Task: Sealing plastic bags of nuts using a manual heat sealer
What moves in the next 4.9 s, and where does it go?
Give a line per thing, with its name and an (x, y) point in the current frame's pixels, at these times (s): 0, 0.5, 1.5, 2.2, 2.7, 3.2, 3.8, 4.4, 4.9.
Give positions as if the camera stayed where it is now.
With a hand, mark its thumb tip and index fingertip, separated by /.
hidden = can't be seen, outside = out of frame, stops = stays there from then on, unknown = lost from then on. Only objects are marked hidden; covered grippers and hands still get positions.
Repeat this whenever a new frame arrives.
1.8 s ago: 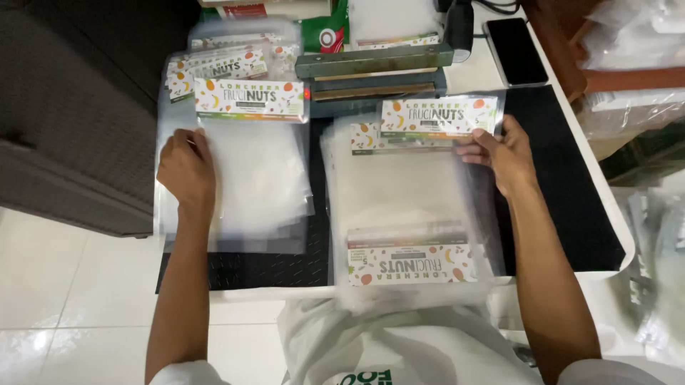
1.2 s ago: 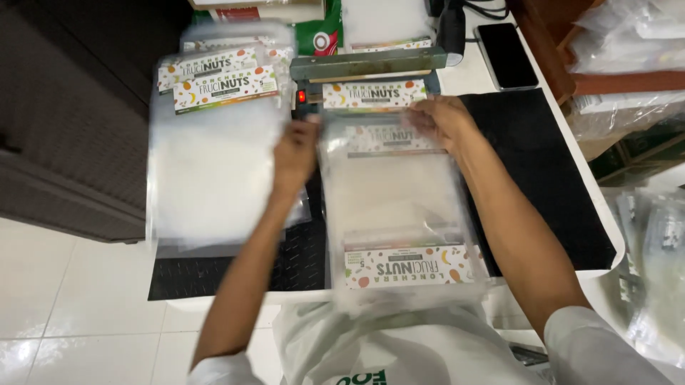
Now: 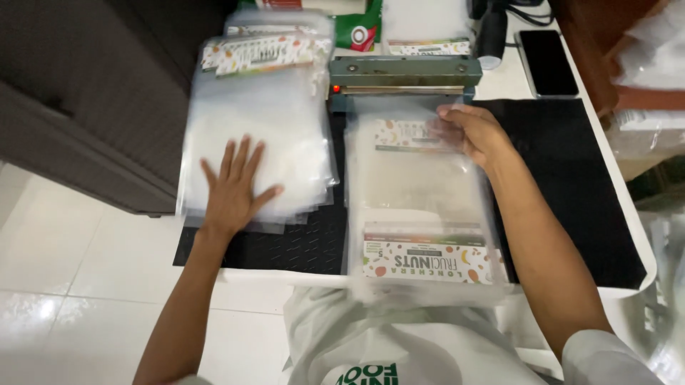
clear bag with FruciNuts label: (412, 130) (410, 131) (410, 131) (410, 131) (410, 131) (410, 132) (379, 168) (266, 173) (266, 173)
clear bag with FruciNuts label: hidden hidden hidden hidden hidden (421, 200) (422, 200) (436, 183) (410, 160)
loose pile of labelled clear bags: (259, 134) (262, 126) (246, 139) (250, 113) (251, 108) (260, 99) stops
left hand: (280, 187)/(261, 144) (229, 148)/(160, 146) (206, 176)/(204, 194) (268, 119)/(276, 169) (296, 157)/(267, 124) (368, 107)/(337, 100) (331, 141)/(323, 151) (232, 162)/(191, 165) (362, 126)/(367, 138)
right hand: (439, 114)/(437, 110) (386, 120)/(385, 102) (321, 157)/(329, 135) (307, 164)/(311, 112) (322, 172)/(319, 136) (475, 131)/(498, 126) (459, 146)/(483, 139) (480, 138)/(485, 130) (448, 101)/(446, 106)

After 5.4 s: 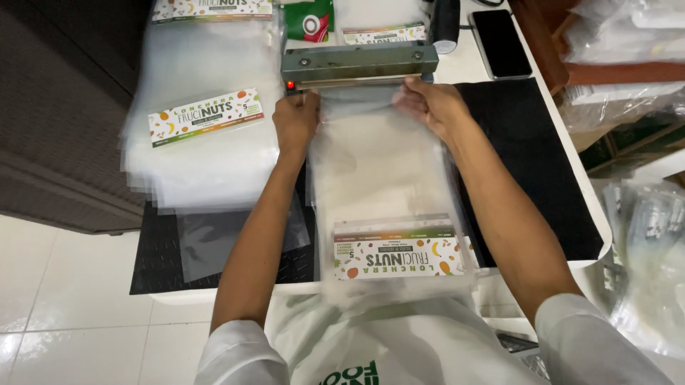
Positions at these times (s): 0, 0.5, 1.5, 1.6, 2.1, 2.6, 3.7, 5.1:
clear bag with FruciNuts label: (227, 187) (227, 187) (227, 187) (227, 187) (219, 193) (172, 133) hidden hidden
clear bag with FruciNuts label: (372, 126) (371, 124) (302, 167) (266, 177) (245, 177) (203, 116) (221, 123) hidden
loose pile of labelled clear bags: (205, 105) (205, 105) (205, 105) (205, 105) (205, 105) hidden (215, 119) (207, 166)
left hand: (313, 98)/(320, 111) (314, 98)/(319, 110) (240, 155)/(246, 165) (203, 171)/(200, 182) (185, 168)/(175, 173) (119, 98)/(79, 75) (160, 105)/(152, 135) (141, 150)/(139, 167)
right hand: (407, 78)/(403, 85) (430, 139)/(444, 127) (396, 131)/(409, 114) (350, 144)/(354, 122) (286, 167)/(294, 169) (269, 123)/(249, 49) (241, 119)/(275, 128) (224, 155)/(267, 141)

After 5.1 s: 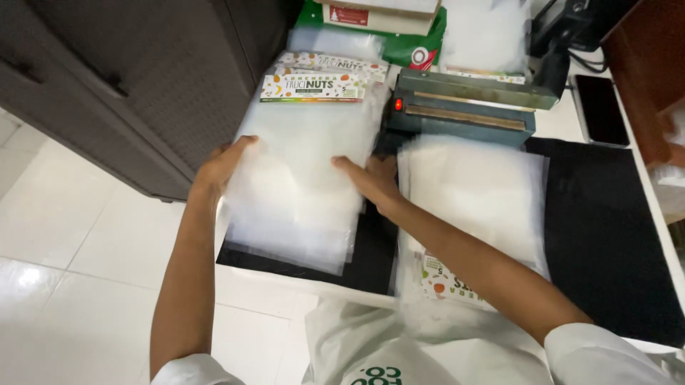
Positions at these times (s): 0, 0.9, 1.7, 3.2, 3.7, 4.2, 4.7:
loose pile of labelled clear bags: (303, 163) (312, 126) (304, 153) (580, 189) (588, 213) (629, 213) (601, 199)
left hand: (255, 136)/(240, 149) (275, 98)/(256, 115) (246, 85)/(239, 130) (509, 81)/(455, 54) (555, 162)/(511, 145) (614, 197)/(596, 155) (542, 185)/(539, 143)
right hand: (334, 156)/(360, 152) (349, 103)/(356, 114) (341, 137)/(341, 147) (649, 175)/(633, 171) (642, 223)/(623, 225) (668, 211)/(663, 191) (586, 164)/(609, 133)

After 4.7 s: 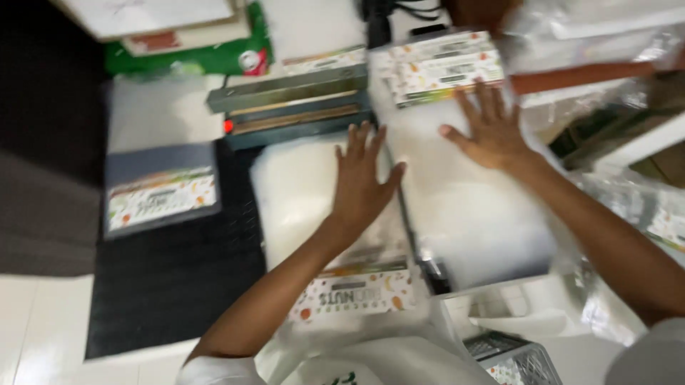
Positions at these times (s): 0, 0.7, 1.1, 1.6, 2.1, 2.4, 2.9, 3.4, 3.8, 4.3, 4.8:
loose pile of labelled clear bags: (466, 160) (436, 224) stops
clear bag with FruciNuts label: (163, 155) (168, 136) (169, 143) (30, 181) (440, 121) (497, 135) (485, 167) stops
stack of labelled clear bags: (334, 230) (334, 230) (334, 230) (334, 230) (334, 230) (334, 230) (345, 232) (343, 232) (293, 243) (271, 243) (286, 254)
left hand: (401, 169)/(383, 129) (156, 179)/(121, 188) (141, 171)/(124, 180) (59, 139)/(54, 127) (168, 46)/(56, 1) (337, 188)/(267, 174) (310, 184)/(291, 188) (317, 192)/(279, 183) (268, 190)/(252, 184) (235, 201)/(221, 195) (246, 199)/(226, 192)
right hand: (443, 129)/(458, 90) (201, 163)/(226, 160) (203, 173)/(237, 154) (80, 151)/(43, 58) (498, 22)/(498, 19) (557, 75)/(572, 68) (384, 235)/(371, 217) (367, 225)/(378, 189) (344, 235)/(349, 197) (347, 220)/(389, 176) (336, 216)/(377, 176)

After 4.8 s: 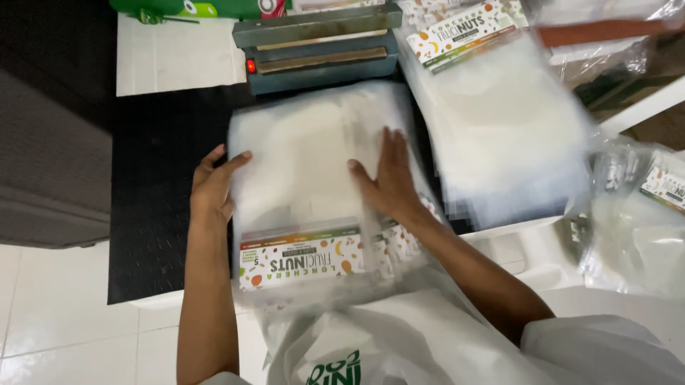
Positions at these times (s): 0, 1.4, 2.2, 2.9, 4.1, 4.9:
stack of labelled clear bags: (302, 201) (268, 206) (260, 108) (292, 91) (337, 182) (343, 185)
left hand: (254, 152)/(230, 147) (216, 166)/(193, 158) (143, 192)/(195, 148) (225, 147)/(193, 121) (312, 67)/(284, 15) (289, 141)/(260, 127)
right hand: (349, 167)/(387, 129) (327, 172)/(334, 154) (353, 101)/(369, 63) (381, 83)/(396, 31) (382, 131)/(383, 95) (363, 153)/(392, 111)

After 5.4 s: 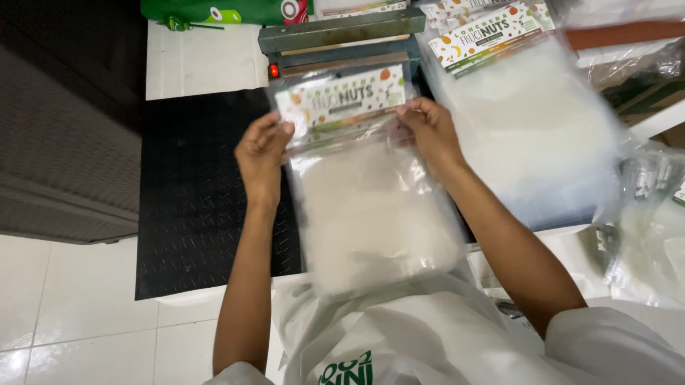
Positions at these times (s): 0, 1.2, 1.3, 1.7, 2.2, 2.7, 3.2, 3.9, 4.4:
loose pile of labelled clear bags: (527, 120) (527, 120) (527, 120) (527, 120) (527, 120) (536, 117) stops
clear bag with FruciNuts label: (362, 166) (356, 99) (360, 97) (356, 100) (349, 106) (351, 105) (352, 103) (290, 149) (220, 175)
clear bag with FruciNuts label: hidden (374, 187) (374, 187) (374, 187) (374, 187) (374, 187) (374, 187) (375, 187) (386, 165)
left hand: (294, 122)/(284, 115) (295, 93)/(302, 106) (297, 107)/(296, 116) (307, 93)/(309, 111) (302, 107)/(301, 116) (302, 110)/(301, 126) (300, 104)/(298, 130) (242, 137)/(238, 150) (210, 139)/(190, 142)
right hand: (399, 109)/(398, 110) (422, 83)/(401, 67) (421, 96)/(402, 57) (393, 127)/(398, 116) (364, 151)/(417, 106) (433, 113)/(449, 60) (434, 88)/(452, 46) (387, 128)/(419, 111) (420, 92)/(421, 102)

